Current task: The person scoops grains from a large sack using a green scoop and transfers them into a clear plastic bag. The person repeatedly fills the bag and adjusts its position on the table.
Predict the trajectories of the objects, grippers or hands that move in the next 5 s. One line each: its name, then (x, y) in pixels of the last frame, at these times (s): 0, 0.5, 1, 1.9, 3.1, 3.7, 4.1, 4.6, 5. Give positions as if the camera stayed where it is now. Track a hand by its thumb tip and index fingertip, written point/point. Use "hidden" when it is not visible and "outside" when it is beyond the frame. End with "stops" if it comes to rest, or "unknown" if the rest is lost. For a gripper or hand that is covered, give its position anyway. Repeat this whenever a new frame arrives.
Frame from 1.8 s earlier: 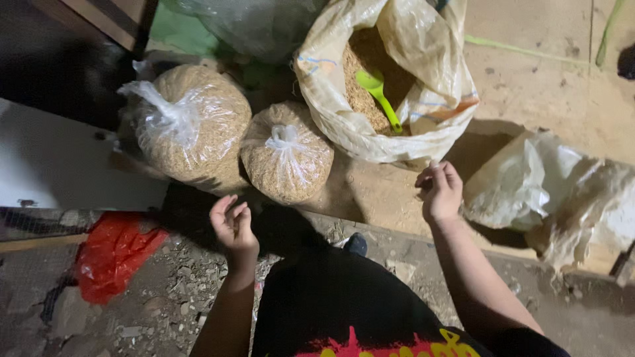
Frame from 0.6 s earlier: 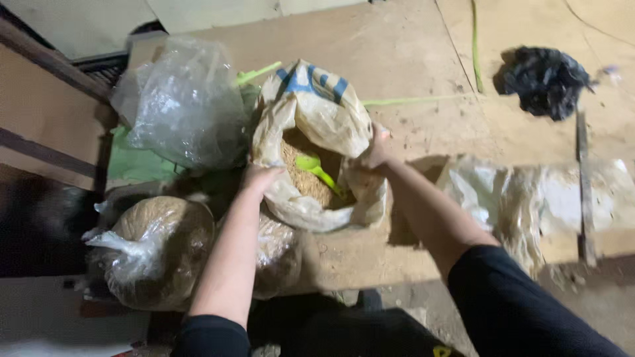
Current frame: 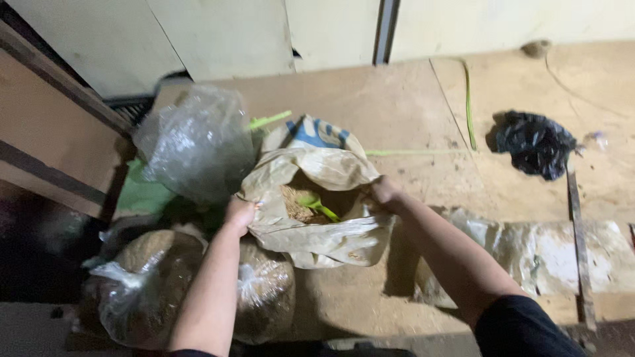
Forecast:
large woven grain sack: (316, 193) (323, 166) (347, 170) (357, 148) (350, 173) stops
left hand: (256, 198)/(259, 189) (250, 155)/(251, 146) (278, 152)/(280, 150) (287, 161)/(297, 154) (289, 213)/(310, 207) (284, 213)/(290, 220) (217, 210)/(219, 199) (31, 191)/(49, 182) (47, 147)/(49, 140)
right hand: (368, 188)/(369, 182) (400, 153)/(389, 156) (412, 151)/(417, 153) (409, 127)/(412, 121) (442, 206)/(408, 203) (429, 197)/(428, 185) (447, 180)/(467, 164) (328, 118)/(346, 83) (216, 81)/(241, 64)

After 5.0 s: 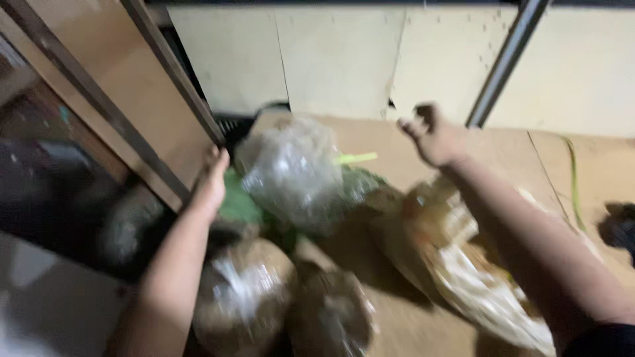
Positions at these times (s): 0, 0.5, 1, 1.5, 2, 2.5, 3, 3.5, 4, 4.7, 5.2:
clear plastic bag: (296, 171) (296, 171) (293, 169) (304, 157) (349, 106) (511, 142) outside outside outside outside outside
left hand: (226, 153)/(215, 144) (202, 169)/(197, 168) (203, 205)/(204, 211) (268, 147)/(257, 163) (269, 56)/(261, 3) (504, 40)/outside (511, 308)/(536, 271) outside (460, 344)/(473, 353) (400, 346)/outside outside
right hand: (403, 123)/(423, 110) (339, 166)/(352, 157) (335, 190)/(330, 188) (355, 121)/(354, 113) (462, 106)/(463, 92) (628, 97)/(601, 81) outside outside outside outside outside

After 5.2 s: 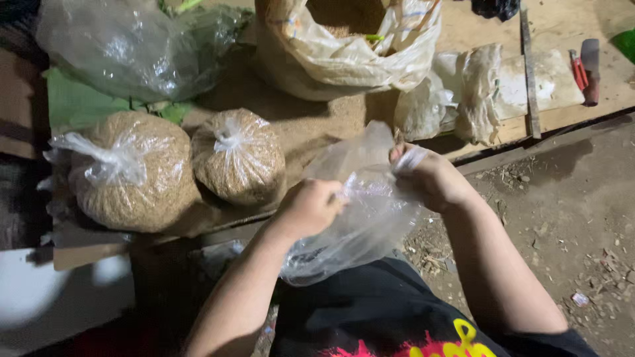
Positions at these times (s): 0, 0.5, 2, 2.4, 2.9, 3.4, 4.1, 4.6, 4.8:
green plastic scoop: (374, 38) (374, 38) (374, 38) (374, 38) (374, 38) (371, 35) (366, 32) (354, 61) (343, 69)
clear plastic bag: (352, 208) (342, 207) (386, 155) (371, 167) (361, 158) (345, 141) (363, 133) (378, 141) (374, 134)
left hand: (351, 207)/(342, 199) (294, 141)/(297, 159) (302, 144)/(305, 140) (316, 141)/(310, 140) (303, 127)/(300, 142) (299, 135)/(301, 139) (285, 119)/(291, 106) (339, 171)/(322, 104) (352, 157)/(319, 90)
right hand: (403, 163)/(396, 146) (404, 192)/(398, 169) (437, 121)/(437, 102) (418, 130)/(404, 131) (398, 86)/(397, 82) (358, 67)/(362, 65) (384, 24)/(390, 37) (370, 71)/(371, 65) (351, 72)/(354, 70)

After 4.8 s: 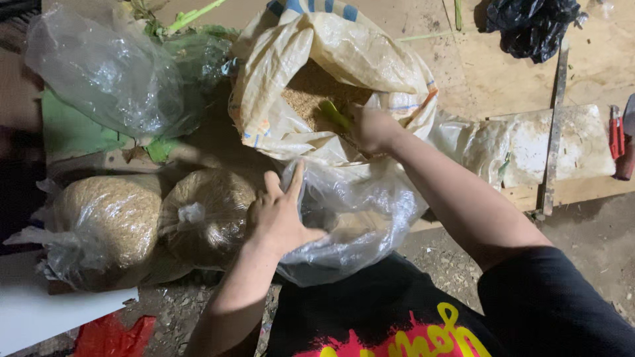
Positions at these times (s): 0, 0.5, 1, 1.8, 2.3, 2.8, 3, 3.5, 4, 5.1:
green plastic scoop: (338, 116) (354, 117) (364, 130) (361, 118) (331, 126) (353, 114) (357, 133) (342, 129) (345, 97) (349, 117)
left hand: (319, 242)/(296, 160) (320, 215)/(297, 157) (301, 199)/(294, 155) (294, 208)/(296, 159) (301, 202)/(296, 153) (298, 195)/(292, 154) (297, 189)/(290, 155) (297, 188)/(291, 156) (304, 200)/(289, 164) (311, 193)/(297, 155)
right hand: (345, 123)/(353, 115) (378, 121)/(371, 121) (408, 125)/(393, 131) (380, 116)/(383, 119) (343, 127)/(344, 124) (385, 114)/(381, 116) (400, 132)/(386, 131) (382, 142)/(376, 136) (358, 108)/(371, 109) (380, 123)/(369, 114)

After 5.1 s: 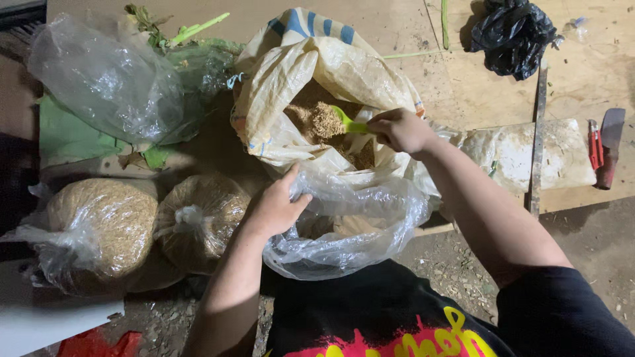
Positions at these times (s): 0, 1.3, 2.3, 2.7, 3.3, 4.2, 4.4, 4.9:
green plastic scoop: (345, 123) (407, 136) (397, 127) (367, 113) (331, 111) (332, 117) (336, 118) (345, 173)
clear plastic bag: (344, 224) (322, 224) (340, 226) (343, 222) (340, 228) (345, 223) (342, 220) (339, 219)
left hand: (309, 197)/(295, 160) (273, 199)/(286, 187) (276, 216)/(288, 194) (281, 215)/(288, 188) (301, 217)/(284, 178) (303, 213)/(288, 172) (302, 209)/(286, 172) (288, 199)/(280, 169)
right hand: (374, 129)/(364, 120) (421, 180)/(429, 181) (412, 163)/(422, 173) (392, 137)/(404, 138) (346, 131)/(350, 128) (358, 122)/(350, 121) (363, 119)/(360, 126) (376, 173)/(366, 172)

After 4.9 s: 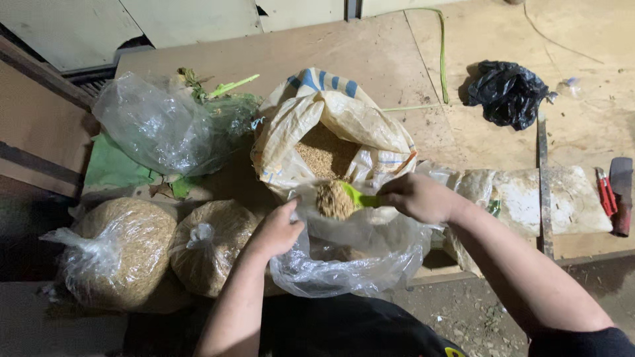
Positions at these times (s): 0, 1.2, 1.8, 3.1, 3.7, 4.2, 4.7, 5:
green plastic scoop: (352, 199) (329, 156) (332, 165) (351, 150) (330, 171) (340, 158) (358, 195) (408, 194)
clear plastic bag: (347, 246) (347, 242) (351, 246) (352, 243) (341, 241) (330, 243) (341, 246) (345, 250)
left hand: (301, 224)/(295, 197) (309, 226)/(296, 194) (312, 225)/(300, 195) (307, 230)/(298, 193) (302, 221)/(293, 183) (300, 222)/(295, 183) (308, 215)/(301, 182) (305, 220)/(310, 191)
right hand: (381, 199)/(371, 199) (342, 163)/(342, 165) (356, 172)/(349, 172) (372, 158)/(371, 152) (342, 172)/(340, 170) (366, 170)/(347, 160) (382, 211)/(374, 201) (411, 236)/(424, 215)

